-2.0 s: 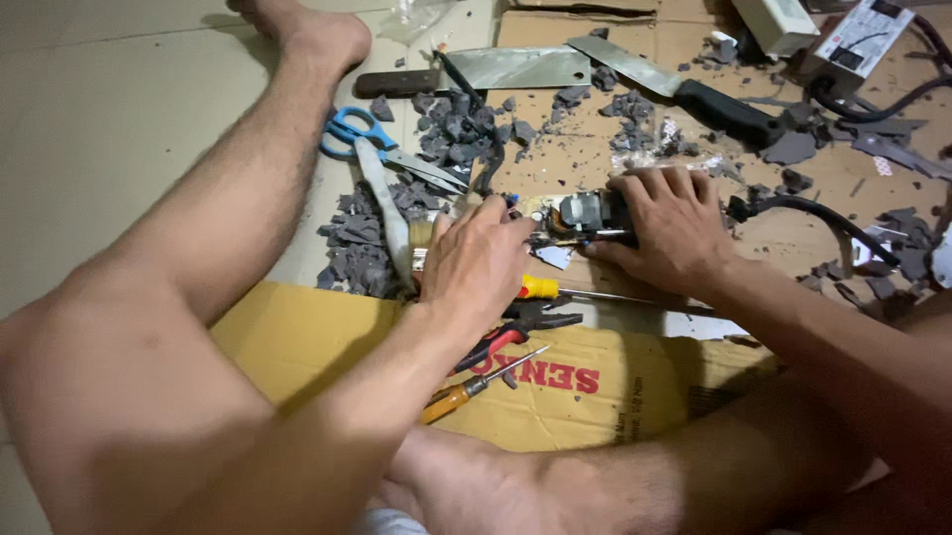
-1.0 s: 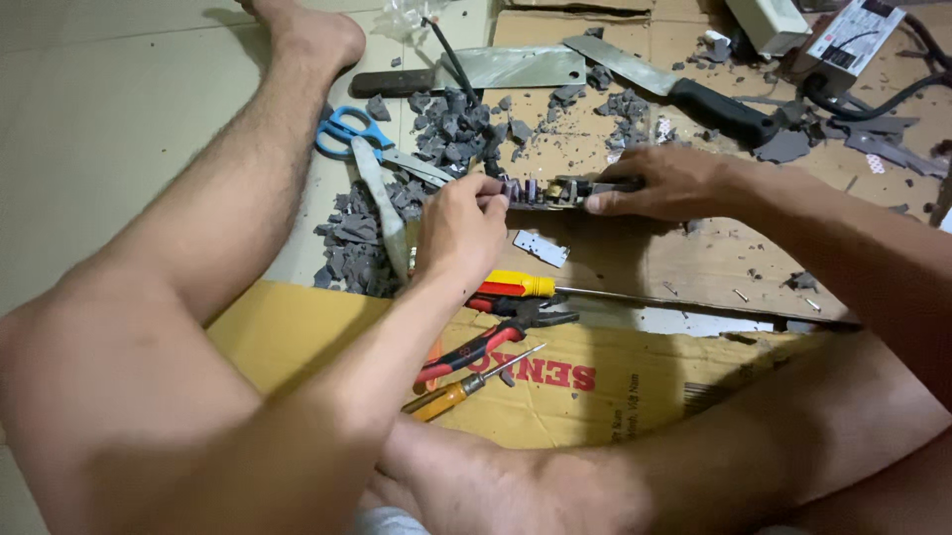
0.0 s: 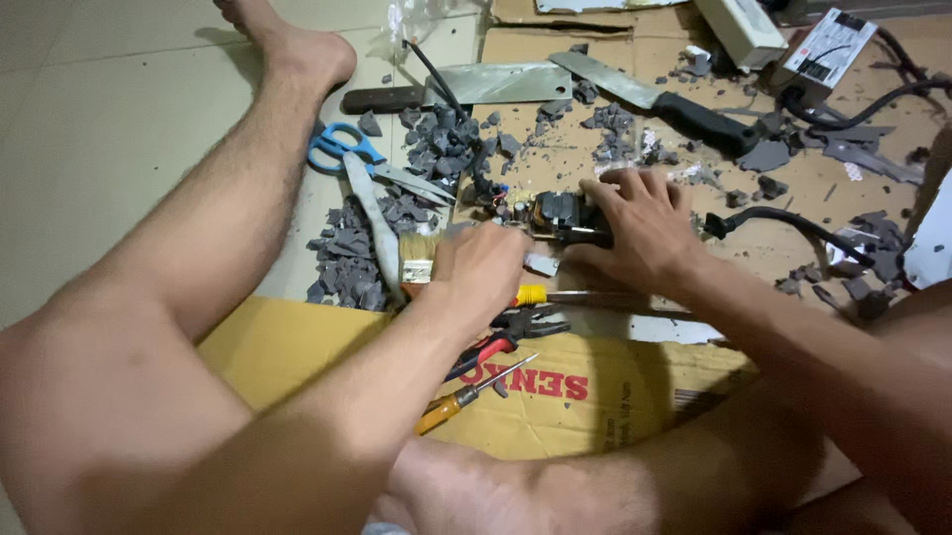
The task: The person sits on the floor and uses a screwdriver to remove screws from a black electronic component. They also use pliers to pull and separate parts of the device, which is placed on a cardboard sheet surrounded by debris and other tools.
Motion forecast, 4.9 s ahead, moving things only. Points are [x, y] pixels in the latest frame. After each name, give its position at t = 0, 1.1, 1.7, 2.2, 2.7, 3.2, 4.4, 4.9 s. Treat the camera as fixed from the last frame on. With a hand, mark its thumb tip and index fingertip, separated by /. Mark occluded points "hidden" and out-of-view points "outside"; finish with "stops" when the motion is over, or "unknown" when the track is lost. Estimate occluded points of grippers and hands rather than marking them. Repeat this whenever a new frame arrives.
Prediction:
black circuit board assembly with cables: [565, 213] [589, 210] [614, 208] [597, 210] [577, 216] [571, 213] [587, 205] [598, 207]
yellow and red screwdriver: [534, 294] [534, 294] [534, 294] [534, 294] [534, 294] [531, 295] [528, 206] [587, 150]
small white metal plate: [541, 265] [743, 201] hidden hidden hidden hidden hidden outside
left hand: [502, 269]/[514, 263] [725, 218]/[693, 227] [704, 240]/[696, 243] [536, 292]/[523, 261] [534, 264]/[534, 244] [531, 316]/[530, 285] [531, 222]/[513, 195] [576, 154]/[550, 142]
right hand: [565, 254]/[583, 189] [714, 242]/[699, 253] [940, 200]/[935, 210] [614, 236]/[635, 175] [595, 254]/[617, 190] [599, 232]/[612, 188] [628, 235]/[642, 184] [626, 230]/[639, 186]

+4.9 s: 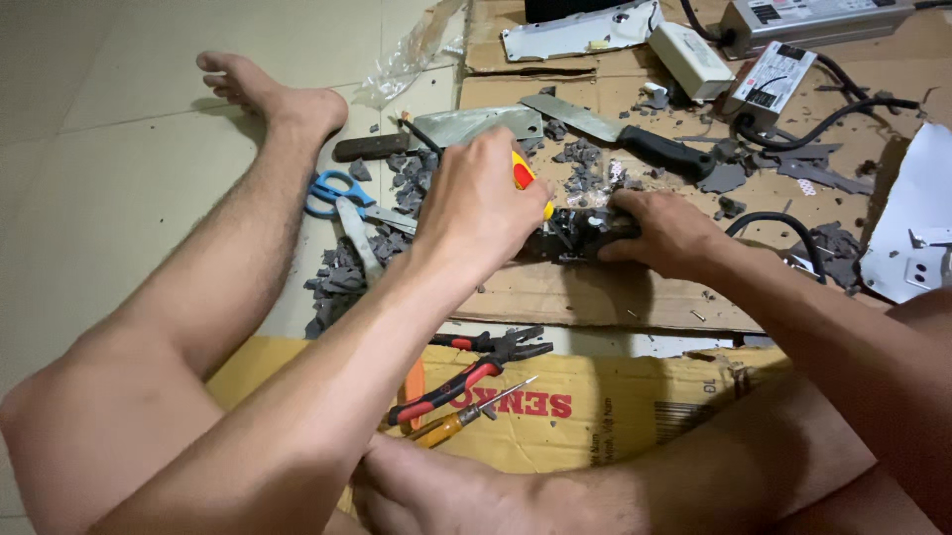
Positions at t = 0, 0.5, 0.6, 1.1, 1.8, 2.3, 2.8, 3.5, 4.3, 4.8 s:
yellow and red screwdriver: [535, 193] [550, 185] [552, 186] [577, 180] [488, 327] [508, 278] stops
small amber-handled screwdriver: [467, 415] [467, 415] [467, 415] [467, 415] [467, 415] [467, 415] [502, 360] [553, 284] [563, 278] [562, 274]
left hand: [540, 191]/[518, 181] [534, 172]/[516, 158] [537, 171]/[521, 155] [585, 187]/[578, 156] [467, 296]/[443, 282] [508, 357]/[487, 346] [490, 391]/[492, 393] [551, 309]/[546, 305] [561, 290]/[566, 307] [559, 290]/[568, 307]
right hand: [602, 253]/[612, 211] [602, 256]/[611, 214] [603, 256]/[611, 217] [599, 260]/[608, 218] [597, 275]/[601, 212] [602, 287]/[610, 218] [590, 278]/[618, 218] stops

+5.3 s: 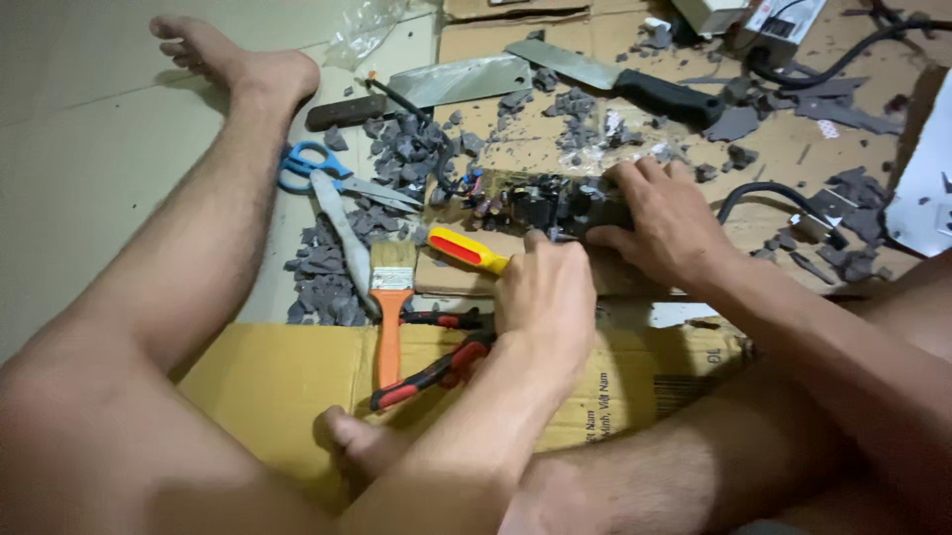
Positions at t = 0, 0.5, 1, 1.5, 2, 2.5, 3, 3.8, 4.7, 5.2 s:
black circuit board assembly with cables: [556, 204] [561, 196] [560, 199] [561, 197] [563, 194] [560, 194] [559, 195] [559, 187] [574, 195] [560, 195]
small amber-handled screwdriver: [550, 241] [544, 273] [539, 266] [535, 259] [538, 250] [542, 242] [546, 234] hidden hidden hidden
left hand: [558, 275]/[559, 274] [548, 254]/[559, 251] [570, 271]/[579, 282] [535, 267]/[537, 266] [548, 260]/[544, 258] [586, 265]/[586, 267] [545, 261]/[551, 264] [577, 238]/[582, 244] [556, 244]/[560, 255] [594, 265]/[590, 265]
right hand: [591, 241]/[610, 178] [596, 232]/[614, 176] [592, 236]/[611, 176] [593, 237]/[615, 176] [593, 229]/[613, 169] [599, 233]/[616, 178] [593, 233]/[614, 172] [609, 238]/[616, 183] [597, 228]/[614, 172] [607, 224]/[617, 174]

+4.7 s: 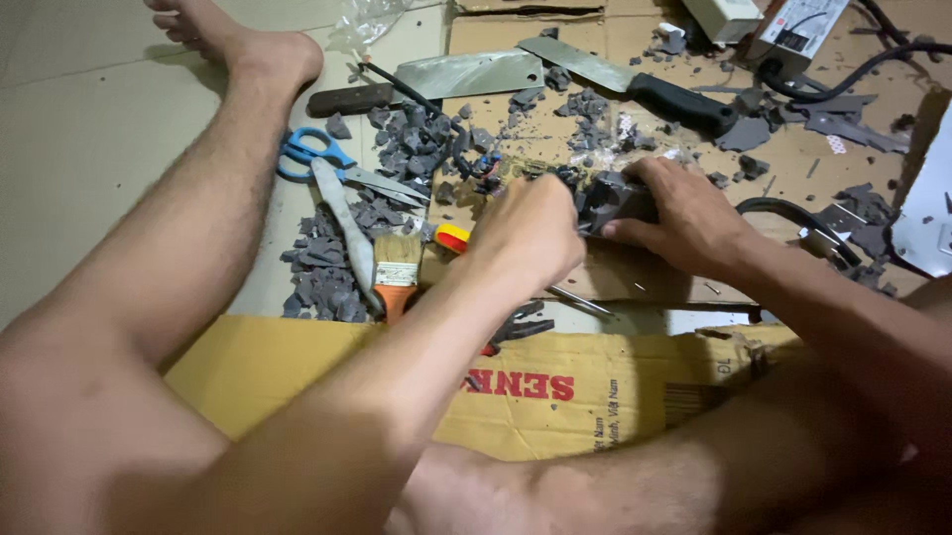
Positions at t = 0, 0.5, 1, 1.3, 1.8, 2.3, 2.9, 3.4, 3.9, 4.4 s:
small amber-handled screwdriver: hidden hidden [558, 216] [565, 224] [575, 239] hidden hidden [547, 230] [558, 236] [569, 243]
left hand: [569, 247]/[571, 258] [608, 270]/[601, 269] [568, 233]/[577, 229] [565, 248]/[579, 248] [560, 269]/[569, 274] [584, 264]/[579, 262] [592, 278]/[589, 261] [543, 264]/[556, 263] [558, 289]/[563, 269] [556, 288]/[566, 286]

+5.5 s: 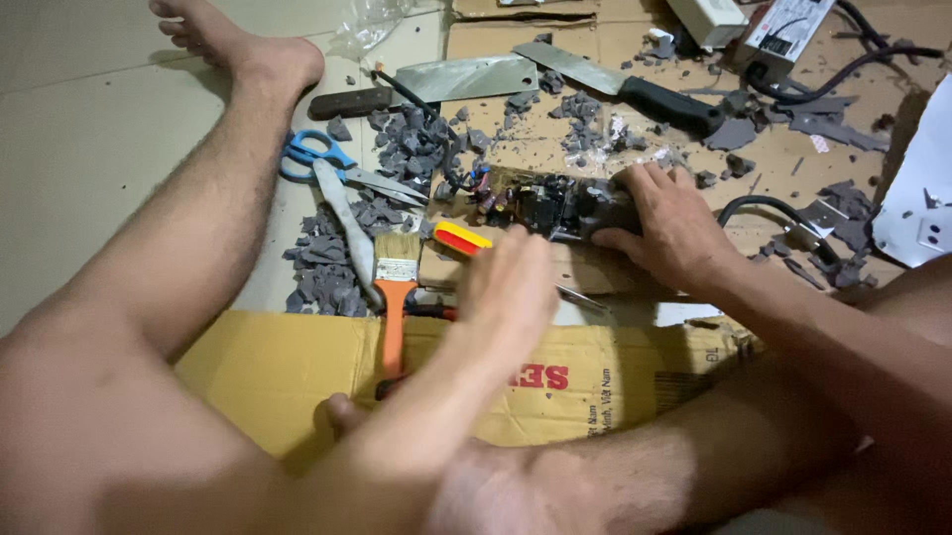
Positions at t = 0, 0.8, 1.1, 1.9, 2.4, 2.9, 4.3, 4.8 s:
yellow and red screwdriver: [474, 242] [474, 242] [474, 242] [503, 163] [596, 117] [602, 112] [626, 74] [631, 78]
small amber-handled screwdriver: hidden hidden [537, 306] [502, 295] stops
left hand: [535, 292]/[546, 286] [525, 288]/[537, 283] [519, 320]/[527, 320] [497, 174]/[485, 161] [590, 88]/[561, 50] [599, 89]/[562, 84] [631, 42]/[601, 43] [642, 56]/[619, 58]
right hand: [599, 246]/[622, 189] [610, 244]/[627, 187] [610, 239]/[626, 184] [608, 231]/[620, 176] stops

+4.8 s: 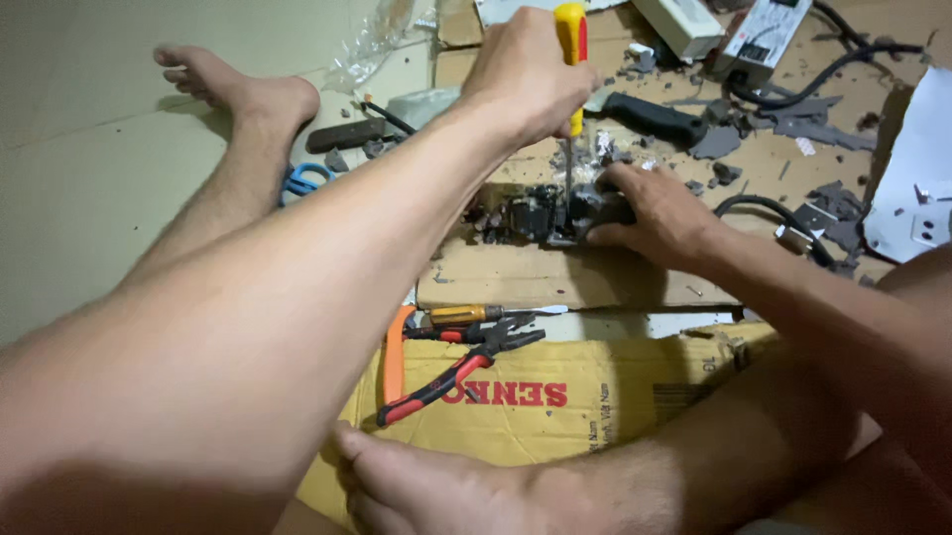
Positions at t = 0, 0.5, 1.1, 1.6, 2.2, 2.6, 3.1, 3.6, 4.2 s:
black circuit board assembly with cables: [553, 214] [549, 219] [558, 226] [547, 222] [548, 221] [545, 221] [547, 221] [566, 229] [566, 229]
yellow and red screwdriver: [573, 107] [548, 145] [525, 177] [516, 167] [531, 165] [530, 164] [538, 164] [559, 145] [559, 148]
left hand: [597, 78]/[576, 81] [577, 115]/[558, 108] [560, 160]/[536, 160] [549, 128]/[525, 136] [564, 130]/[532, 135] [571, 127]/[534, 134] [570, 137]/[544, 136] [605, 141]/[578, 122] [601, 164]/[580, 134]
right hand: [587, 238]/[600, 194] [589, 244]/[600, 196] [586, 244]/[601, 200] [588, 243]/[602, 196] [586, 245]/[601, 201] [587, 244]/[602, 198] [586, 244]/[599, 199] [621, 104]/[600, 80] [562, 75]/[576, 84]

